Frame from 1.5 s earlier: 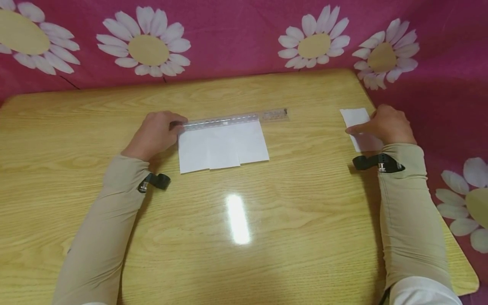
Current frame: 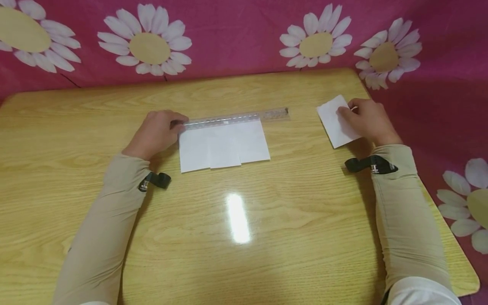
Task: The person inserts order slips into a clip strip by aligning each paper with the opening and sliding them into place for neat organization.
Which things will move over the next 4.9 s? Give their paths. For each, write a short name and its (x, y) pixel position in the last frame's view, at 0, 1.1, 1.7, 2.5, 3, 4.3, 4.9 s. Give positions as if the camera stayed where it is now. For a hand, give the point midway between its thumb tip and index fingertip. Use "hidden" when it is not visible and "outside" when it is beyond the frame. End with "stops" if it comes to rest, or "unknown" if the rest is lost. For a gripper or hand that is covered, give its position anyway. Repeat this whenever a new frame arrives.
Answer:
white paper order slip: (340, 121) (320, 117) (314, 120) (310, 124) (308, 126) (300, 129) (296, 131)
right hand: (340, 113) (323, 110) (318, 112) (312, 118) (312, 120) (306, 127) (302, 127)

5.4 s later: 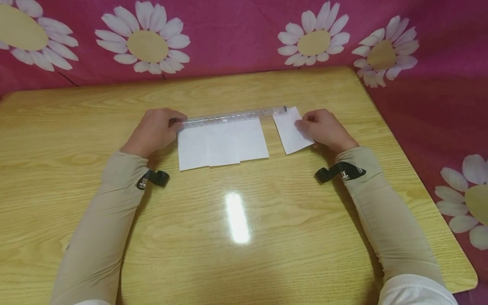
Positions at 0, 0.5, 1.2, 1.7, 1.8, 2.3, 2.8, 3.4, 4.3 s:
white paper order slip: (293, 130) (291, 130) (286, 131) (283, 130) (283, 130) (284, 130) (280, 131) stops
right hand: (298, 128) (296, 129) (292, 129) (291, 129) (291, 129) (291, 128) (288, 129) stops

